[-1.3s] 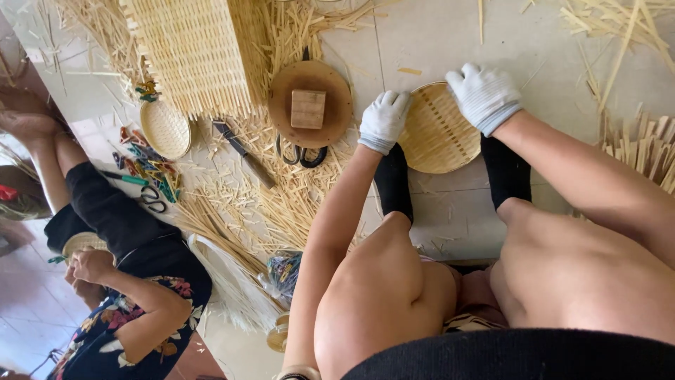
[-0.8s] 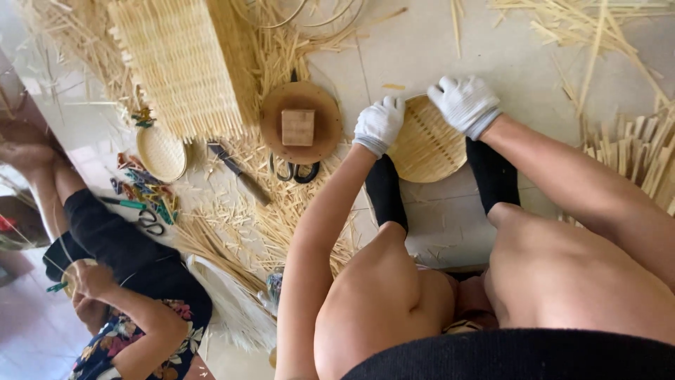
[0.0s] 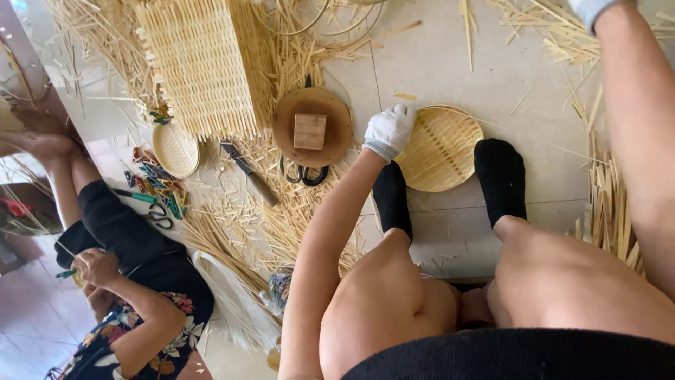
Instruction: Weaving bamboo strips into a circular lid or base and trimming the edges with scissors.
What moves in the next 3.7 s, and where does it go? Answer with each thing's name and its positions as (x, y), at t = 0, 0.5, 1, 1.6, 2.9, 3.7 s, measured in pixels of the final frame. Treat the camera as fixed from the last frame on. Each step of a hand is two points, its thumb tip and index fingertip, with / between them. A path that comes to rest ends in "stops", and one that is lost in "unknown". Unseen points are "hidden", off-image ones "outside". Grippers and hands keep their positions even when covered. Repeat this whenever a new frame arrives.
round woven bamboo lid: (439, 148) (436, 149) (429, 149) (460, 121) (436, 148) (437, 138)
small yellow clip: hidden (476, 60) (420, 117) (409, 134) (408, 187) (448, 184)
left hand: (404, 123)/(406, 115) (405, 120)/(406, 113) (407, 118)/(407, 113) (401, 123)/(399, 130) (403, 123)/(395, 125) (395, 138)/(390, 135)
right hand: (505, 15)/outside (472, 73)/(480, 54) (428, 112)/(429, 105) (446, 81)/(436, 79) (449, 112)/(446, 103) (445, 93)/(457, 79)

